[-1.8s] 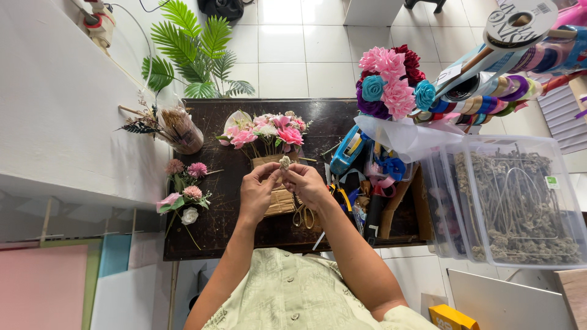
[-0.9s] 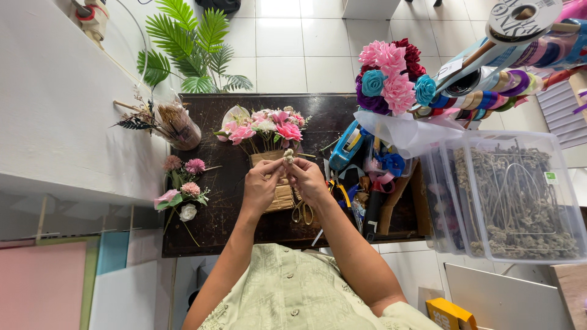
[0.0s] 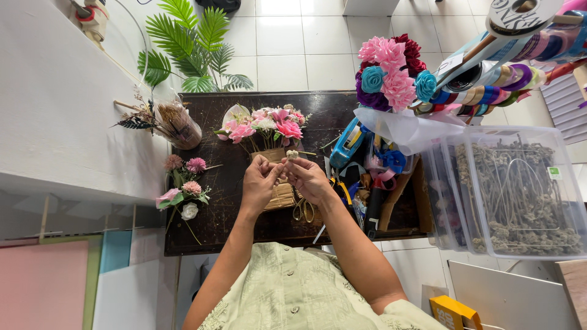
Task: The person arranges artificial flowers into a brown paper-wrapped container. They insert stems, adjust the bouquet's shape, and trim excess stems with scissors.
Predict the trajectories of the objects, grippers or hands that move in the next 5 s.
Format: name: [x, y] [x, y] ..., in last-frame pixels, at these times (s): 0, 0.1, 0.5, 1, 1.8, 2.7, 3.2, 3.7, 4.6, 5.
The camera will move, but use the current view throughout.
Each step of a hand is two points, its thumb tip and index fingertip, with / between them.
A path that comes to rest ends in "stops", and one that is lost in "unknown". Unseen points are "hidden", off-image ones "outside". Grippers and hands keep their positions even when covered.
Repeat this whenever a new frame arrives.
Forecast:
pink flower bouquet in brown paper-wrapped container: [268, 151] [268, 151] [268, 151] [268, 151] [269, 153] [267, 153] [269, 155] [266, 150] [274, 166] [272, 169]
small cream dried flower sprig: [292, 155] [293, 155] [297, 148] [301, 153] [312, 146] [306, 157] [296, 148] [297, 140] [342, 96] [312, 90]
left hand: [282, 163]/[268, 168] [283, 163]/[270, 168] [291, 170]/[292, 173] [293, 173]/[299, 178] [273, 179]/[252, 173] [271, 179]/[252, 182] [261, 171]/[263, 183] [277, 177]/[256, 178] [288, 187]/[255, 182] [288, 190]/[251, 185]
right hand: [285, 162]/[283, 158] [287, 162]/[281, 160] [296, 155]/[293, 153] [299, 158]/[298, 158] [303, 177]/[303, 180] [300, 183]/[299, 188] [294, 179]/[291, 185] [289, 168]/[281, 179] [334, 141]/[324, 142] [294, 130]/[289, 131]

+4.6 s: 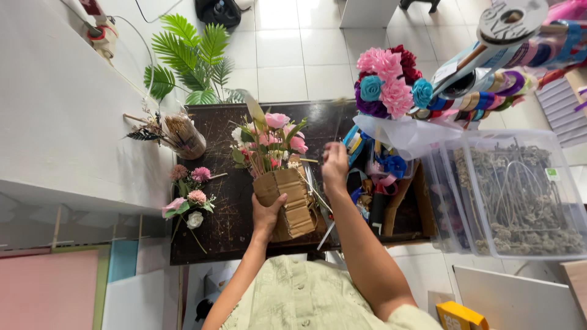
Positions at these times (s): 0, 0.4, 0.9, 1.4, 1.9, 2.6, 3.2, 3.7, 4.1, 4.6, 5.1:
small cream dried flower sprig: [341, 104] [312, 99] [308, 104] [299, 111] [290, 118] hidden hidden hidden hidden hidden hidden
right hand: [335, 146]/[325, 148] [296, 137]/[291, 138] [290, 144]/[287, 147] [287, 150]/[283, 155] [280, 160]/[277, 164] [274, 167]/[273, 168] [274, 168]/[273, 169] [278, 159]/[277, 159] [281, 152]/[282, 146] [290, 141]/[288, 131] [300, 130]/[299, 129]

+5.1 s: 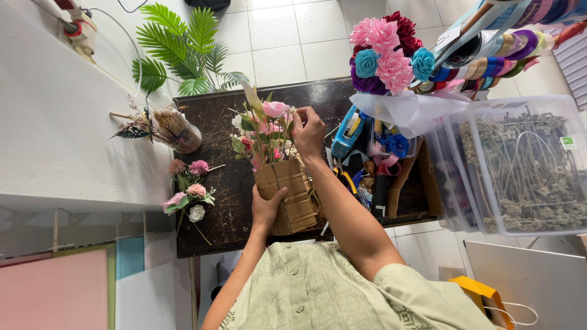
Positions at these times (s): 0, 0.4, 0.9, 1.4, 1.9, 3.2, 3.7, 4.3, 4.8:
pink flower bouquet in brown paper-wrapped container: [276, 162] [275, 162] [270, 155] [272, 154] [270, 169] [263, 150] [250, 100] [252, 123] [252, 123]
left hand: [293, 185]/[260, 181] [294, 182]/[261, 180] [275, 173]/[264, 173] [260, 177]/[262, 173] [251, 186]/[250, 183] [195, 143]/[218, 138] [173, 127]/[198, 106] [181, 156]/[205, 133] [181, 164]/[211, 142]
right hand: [294, 114]/[293, 114] [274, 143]/[278, 147] [288, 144]/[291, 145] [279, 184]/[294, 161] [294, 165]/[302, 167] [313, 115]/[295, 120] [324, 89]/[300, 90] [327, 114]/[304, 114] [329, 121]/[303, 121]

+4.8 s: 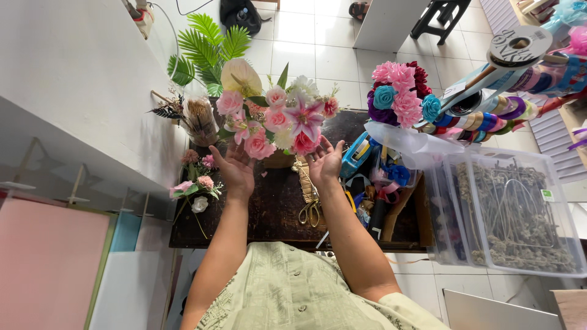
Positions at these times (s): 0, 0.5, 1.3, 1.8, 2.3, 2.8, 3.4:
left hand: [209, 147]/[237, 136] [202, 149]/[230, 137] [257, 224]/[255, 213] [257, 237]/[254, 222] [261, 237]/[250, 223] [219, 226]/[215, 220] [202, 218]/[186, 211]
right hand: [346, 139]/[322, 135] [345, 145]/[324, 142] [313, 192]/[308, 193] [313, 218]/[318, 213] [314, 220]/[317, 213] stops

